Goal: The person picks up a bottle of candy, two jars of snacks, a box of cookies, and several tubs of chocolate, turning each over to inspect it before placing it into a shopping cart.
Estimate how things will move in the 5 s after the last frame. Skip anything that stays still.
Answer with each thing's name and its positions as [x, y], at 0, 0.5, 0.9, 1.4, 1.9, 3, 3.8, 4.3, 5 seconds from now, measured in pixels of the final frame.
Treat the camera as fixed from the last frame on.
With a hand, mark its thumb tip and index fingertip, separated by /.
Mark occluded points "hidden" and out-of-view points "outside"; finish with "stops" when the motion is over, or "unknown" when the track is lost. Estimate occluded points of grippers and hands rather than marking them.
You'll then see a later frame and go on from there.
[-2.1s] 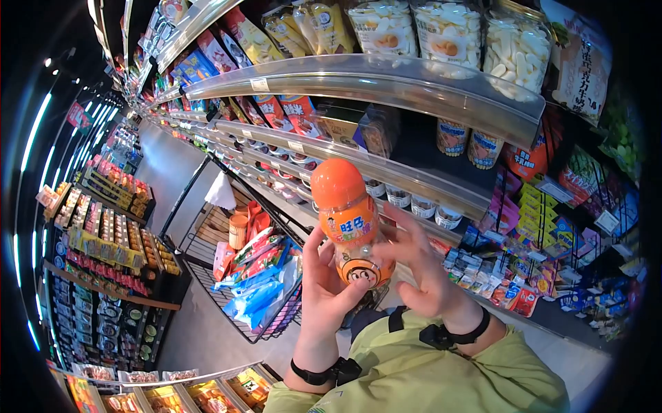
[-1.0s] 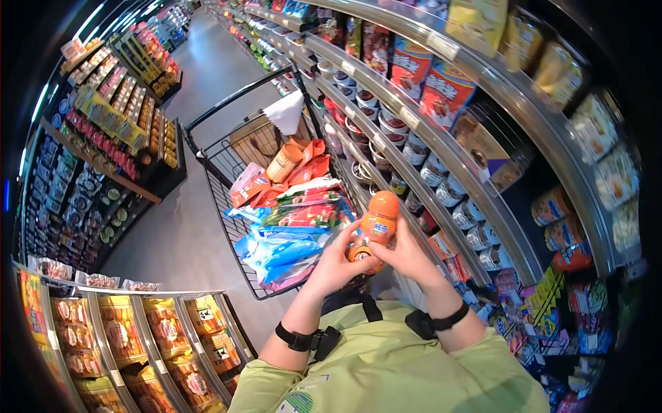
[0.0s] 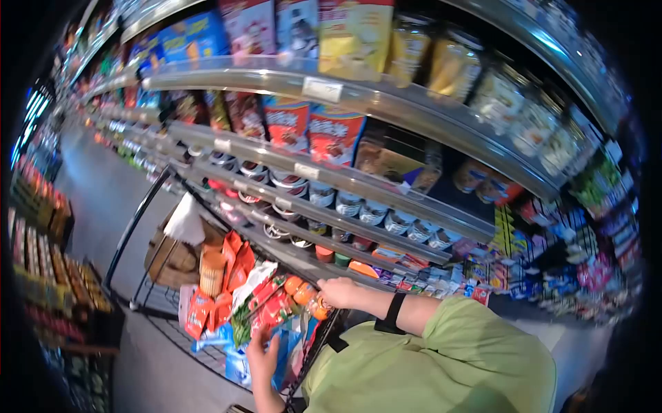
orange candy bottle: [307, 297] [266, 270] stops
clear cookie box with gold and purple label: [398, 157] [398, 157] [398, 157] [404, 168] [417, 181] [299, 261] [244, 292] [225, 299] [222, 254]
clear cookie box with gold and purple label: [394, 176] [394, 176] [394, 176] hidden hidden hidden hidden [254, 324] [222, 323]
left hand: [278, 338]/[266, 325] [281, 308]/[273, 289] [352, 246]/[348, 218] [399, 170]/[399, 131] [416, 177]/[416, 145] [263, 262]/[268, 253] [200, 315]/[201, 302] [182, 336]/[193, 322] [178, 342]/[182, 336]
right hand: [319, 294]/[323, 285] [314, 282]/[314, 270] [426, 210]/[440, 186] [431, 181]/[441, 155] [441, 195]/[455, 161] [323, 225]/[317, 231] [250, 266]/[243, 249] [229, 270]/[226, 270] [235, 241]/[223, 245]

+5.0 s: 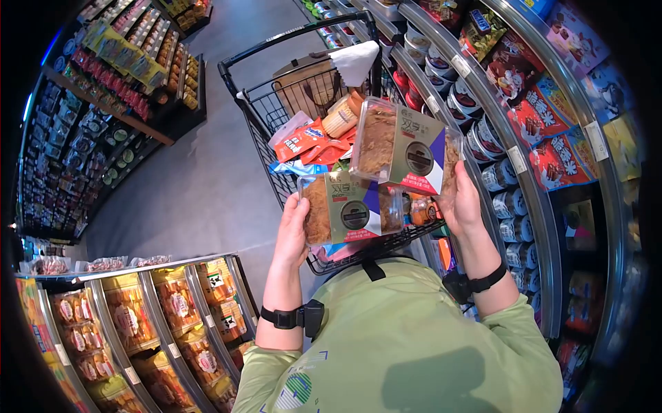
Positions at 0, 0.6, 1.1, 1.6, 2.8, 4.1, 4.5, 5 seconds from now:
clear cookie box with gold and purple label: [408, 151] [373, 182] [347, 205] [312, 145] [255, 119] stops
clear cookie box with gold and purple label: [349, 208] [347, 213] [345, 240] [303, 176] [267, 138] stops
clear snack jar with white lid: [519, 279] [519, 279] [519, 279] [519, 279] [519, 279] [519, 279] [516, 285] [513, 292]
clear snack jar with white lid: [524, 300] [524, 300] [524, 300] [524, 300] [524, 300] [524, 300] [523, 306] [523, 314]
black wire shopping cart: [326, 139] [326, 139] [326, 139] [326, 139] [326, 134] [301, 128] stops
left hand: [303, 197]/[311, 192] [300, 192]/[314, 183] [304, 203]/[322, 204] [275, 157]/[271, 151] [273, 178]/[264, 173] [514, 301]/[531, 292] [530, 299]/[538, 285] [514, 304]/[536, 292]

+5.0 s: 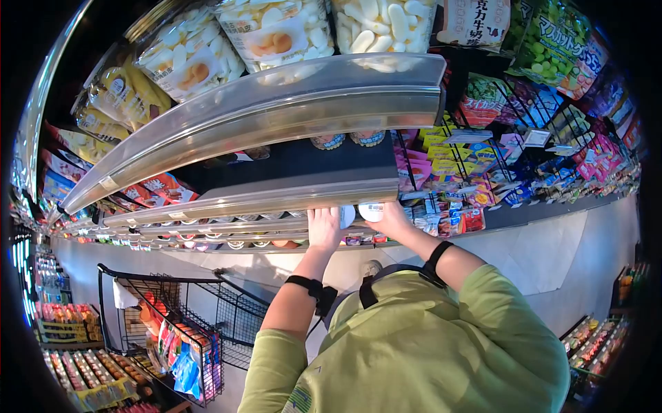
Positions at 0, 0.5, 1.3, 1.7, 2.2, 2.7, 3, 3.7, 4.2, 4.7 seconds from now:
clear snack jar with white lid: [342, 216] [303, 280] [190, 386] [191, 392] [169, 386] [162, 334] stops
clear snack jar with white lid: [370, 211] [343, 250] [180, 345] [169, 355] [147, 339] [152, 312] stops
left hand: [343, 229]/[333, 196] [303, 296]/[270, 275] [170, 402]/[174, 396] [168, 410]/[177, 403] [158, 397]/[166, 404] [157, 354]/[148, 360] [182, 373]/[172, 370] [191, 377]/[176, 368] [194, 375]/[179, 364] [192, 366]/[182, 356]
right hand: [367, 222]/[372, 195] [358, 271]/[337, 233] [160, 344]/[166, 334] [148, 354]/[157, 354] [142, 355]/[137, 334] [165, 347]/[145, 334] [187, 336]/[170, 327] [185, 328]/[172, 317] [193, 317]/[178, 310] [194, 310]/[186, 305]

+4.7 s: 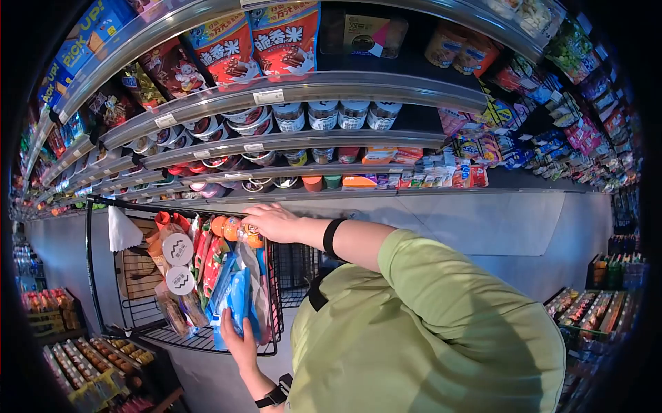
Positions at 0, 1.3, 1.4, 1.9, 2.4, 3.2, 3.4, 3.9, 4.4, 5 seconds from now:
clear snack jar with white lid: [353, 116] hidden hidden hidden [375, 128] [240, 281] [204, 327] [165, 325] stops
clear snack jar with white lid: [383, 116] [375, 125] [374, 126] [377, 129] [403, 129] [296, 196] [237, 239] [167, 286] [157, 288] [157, 288]
left hand: [246, 322]/[228, 309] [363, 114]/[355, 98] [363, 111]/[356, 98] [371, 102]/[361, 94] [372, 130]/[376, 111] [235, 298]/[196, 296] [196, 347]/[184, 355] [163, 331]/[152, 354] [188, 314]/[162, 319] [294, 150]/[278, 125]
right hand: [259, 229]/[245, 225] [380, 116]/[384, 99] [378, 117]/[379, 100] [377, 113]/[378, 102] [396, 128]/[405, 109] [299, 214]/[269, 164] [224, 262]/[198, 215] [170, 308]/[139, 293] [218, 260]/[201, 258] [329, 130]/[334, 103]

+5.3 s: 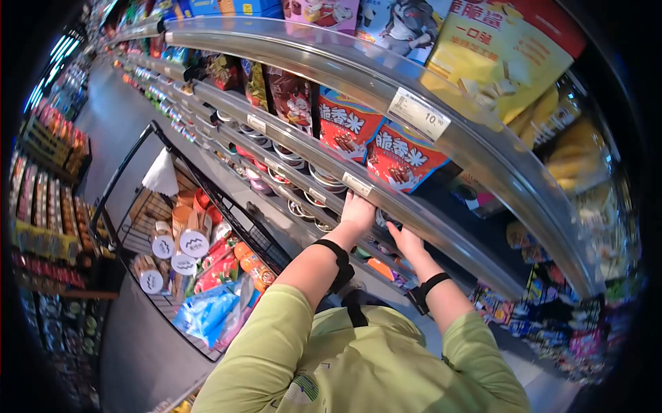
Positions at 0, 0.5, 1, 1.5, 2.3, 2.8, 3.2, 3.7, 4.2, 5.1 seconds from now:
clear snack jar with white lid: [365, 206] [369, 214] [373, 223] [252, 274] [146, 248] [137, 214] stops
clear snack jar with white lid: [385, 219] [397, 228] [408, 236] [326, 261] [163, 220] [158, 194] stops
Dove chocolate tub: [324, 173] [324, 173] [324, 173] [324, 173] [324, 173] [324, 173] [324, 173] [324, 173] [305, 181] [261, 203]
left hand: [372, 212]/[374, 192] [381, 198]/[375, 190] [369, 245]/[374, 213] [233, 301]/[211, 263] [145, 267]/[121, 250] [152, 273]/[134, 256] [193, 258]/[190, 242] [281, 211]/[277, 192] [316, 157]/[313, 156] [240, 224]/[238, 212]
right hand: [387, 225]/[402, 210] [382, 219]/[391, 204] [398, 247]/[416, 231] [330, 284]/[333, 238] [164, 252]/[145, 229] [208, 257]/[197, 235] [240, 254]/[238, 230] [327, 213]/[348, 199] [352, 189]/[347, 190] [290, 210]/[291, 204]

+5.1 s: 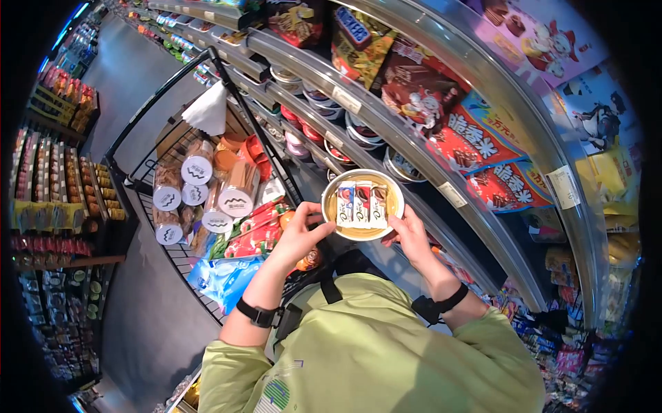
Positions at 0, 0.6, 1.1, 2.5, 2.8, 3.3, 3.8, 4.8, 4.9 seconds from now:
Dove chocolate tub: [362, 204] [242, 242] [242, 225] [239, 224] [237, 224] [238, 229] [236, 236] [184, 256] [190, 257]
left hand: [333, 226]/[325, 208] [191, 233]/[230, 225] [206, 257]/[212, 229] [226, 258]/[202, 209] [231, 252]/[204, 209] [232, 248]/[209, 214] [227, 254]/[207, 222] [183, 267]/[183, 263] [185, 267]/[186, 265]
right hand: [391, 215]/[386, 205] [277, 251]/[283, 211] [285, 214]/[283, 194] [267, 228]/[279, 186] [261, 229]/[275, 187] [263, 234]/[276, 193] [259, 241]/[273, 201] [226, 268]/[200, 259] [230, 273]/[203, 262]

